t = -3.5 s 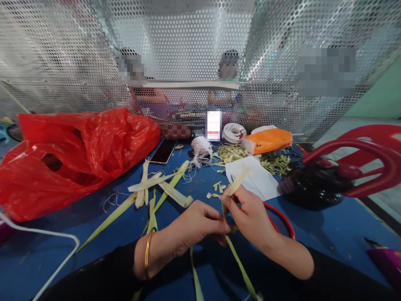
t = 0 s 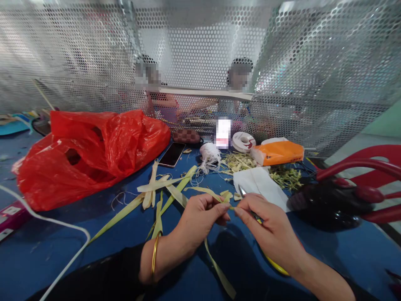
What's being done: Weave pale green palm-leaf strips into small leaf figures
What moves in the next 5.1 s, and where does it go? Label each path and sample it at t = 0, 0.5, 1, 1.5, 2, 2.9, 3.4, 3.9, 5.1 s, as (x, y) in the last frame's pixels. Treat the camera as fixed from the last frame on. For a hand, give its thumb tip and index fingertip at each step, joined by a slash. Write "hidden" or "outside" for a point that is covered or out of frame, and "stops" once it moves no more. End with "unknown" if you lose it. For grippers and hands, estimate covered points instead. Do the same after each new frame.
knotted pale green palm-leaf strips: (226, 201) (224, 199) (229, 209) (228, 203) (230, 208) (233, 218) (231, 219) (231, 214) (225, 203)
left hand: (235, 202)/(229, 212) (230, 197)/(228, 204) (237, 208)/(233, 218) (229, 198)/(230, 216) (234, 211)/(234, 213) (242, 217)/(237, 225) (237, 222)/(237, 224) (236, 209)/(234, 220) (230, 206)/(227, 205)
right hand: (237, 208)/(241, 223) (237, 207)/(242, 223) (231, 204)/(232, 209) (230, 204)/(230, 214) (231, 203)/(231, 214) (232, 203)/(236, 212) (229, 205)/(234, 215) (238, 190)/(235, 200) (235, 212)/(235, 221)

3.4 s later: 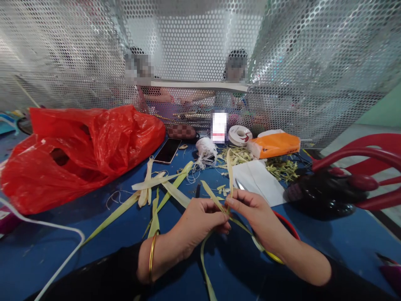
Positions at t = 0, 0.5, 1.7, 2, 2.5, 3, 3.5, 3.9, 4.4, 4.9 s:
knotted pale green palm-leaf strips: (226, 213) (226, 209) (220, 198) (220, 198) (219, 198) (219, 198) (226, 215) (230, 223) (227, 214) (228, 225)
left hand: (233, 216)/(232, 218) (231, 203)/(230, 214) (225, 201)/(223, 200) (224, 195)/(221, 200) (223, 196)/(221, 203) (223, 194)/(220, 201) (240, 229)/(243, 234) (236, 234)/(235, 240) (234, 204)/(237, 225) (239, 242)/(237, 248)
right hand: (225, 199)/(229, 209) (233, 185)/(231, 195) (230, 206)/(231, 215) (226, 200)/(230, 216) (229, 206)/(240, 224) (231, 203)/(236, 222) (222, 208)/(223, 214) (228, 208)/(231, 214) (234, 189)/(227, 194) (219, 215)/(222, 219)

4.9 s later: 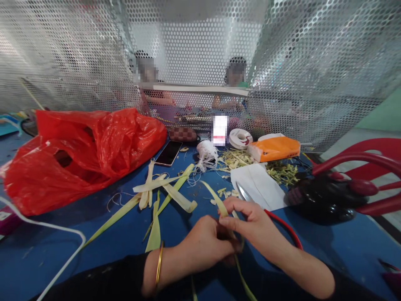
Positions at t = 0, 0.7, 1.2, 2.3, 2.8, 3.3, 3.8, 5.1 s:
knotted pale green palm-leaf strips: (230, 229) (209, 200) (214, 209) (219, 227) (223, 225) (209, 213) (219, 225) (218, 224)
left hand: (240, 246)/(238, 253) (216, 195)/(219, 202) (225, 209)/(223, 215) (225, 222)/(228, 227) (233, 234)/(232, 229) (217, 214)/(215, 214) (229, 234)/(231, 237) (226, 229)/(228, 236)
right hand: (220, 219)/(224, 223) (217, 240)/(212, 232) (205, 253)/(195, 239) (224, 215)/(226, 225) (228, 216)/(228, 223) (224, 230)/(219, 232) (232, 232)/(224, 225) (234, 220)/(231, 219)

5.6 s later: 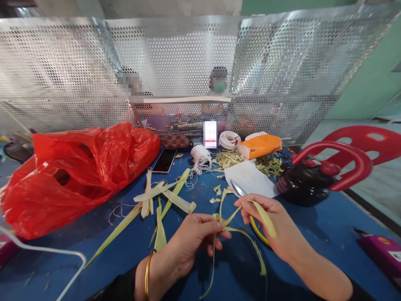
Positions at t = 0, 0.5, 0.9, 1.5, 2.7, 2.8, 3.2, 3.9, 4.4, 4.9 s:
knotted pale green palm-leaf strips: (220, 222) (220, 221) (221, 222) (221, 227) (229, 242) (230, 243) (228, 241) (241, 257) (241, 252) (224, 221)
left hand: (226, 225)/(228, 233) (226, 226)/(228, 228) (225, 229)/(229, 233) (224, 236)/(232, 240) (227, 249)/(225, 267) (228, 249)/(226, 267) (223, 247)/(229, 259) (230, 263)/(235, 278) (237, 262)/(243, 278) (231, 228)/(233, 233)
right hand: (241, 204)/(237, 206) (245, 197)/(243, 204) (240, 225)/(243, 235) (227, 223)/(223, 218) (226, 229)/(228, 237) (226, 230)/(228, 237) (227, 232)/(229, 242) (237, 210)/(236, 218) (256, 202)/(250, 204) (234, 215)/(229, 215)

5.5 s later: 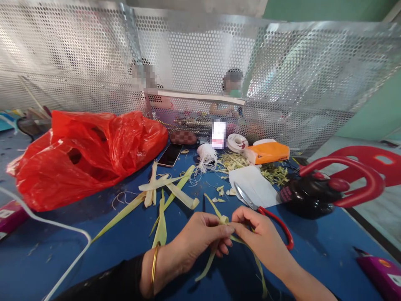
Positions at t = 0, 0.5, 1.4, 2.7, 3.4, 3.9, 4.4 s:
knotted pale green palm-leaf strips: (224, 222) (222, 219) (214, 215) (220, 219) (229, 232) (231, 241) (229, 242)
left hand: (235, 229)/(232, 238) (233, 223)/(233, 230) (225, 210)/(223, 216) (228, 219)/(224, 226) (238, 230)/(231, 241) (238, 241)/(234, 247) (243, 257)/(239, 269)
right hand: (231, 221)/(236, 230) (240, 211)/(236, 214) (220, 261)/(211, 264) (238, 211)/(242, 228) (229, 217)/(230, 228) (240, 208)/(242, 198) (226, 228)/(234, 239)

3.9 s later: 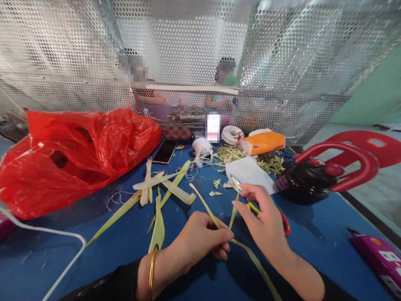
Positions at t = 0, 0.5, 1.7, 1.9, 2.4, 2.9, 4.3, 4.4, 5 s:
knotted pale green palm-leaf strips: (228, 234) (226, 235) (219, 213) (217, 212) (226, 224) (229, 229) (219, 211) stops
left hand: (235, 233)/(232, 239) (241, 248)/(237, 260) (228, 210)/(224, 219) (224, 207)/(220, 215) (233, 217)/(233, 234) (236, 230)/(234, 240) (224, 215)/(227, 213) stops
right hand: (236, 201)/(238, 191) (223, 221)/(231, 231) (224, 215)/(228, 229) (228, 216)/(237, 232) (224, 209)/(231, 224) (227, 211)/(234, 225) (222, 226)/(229, 243) stops

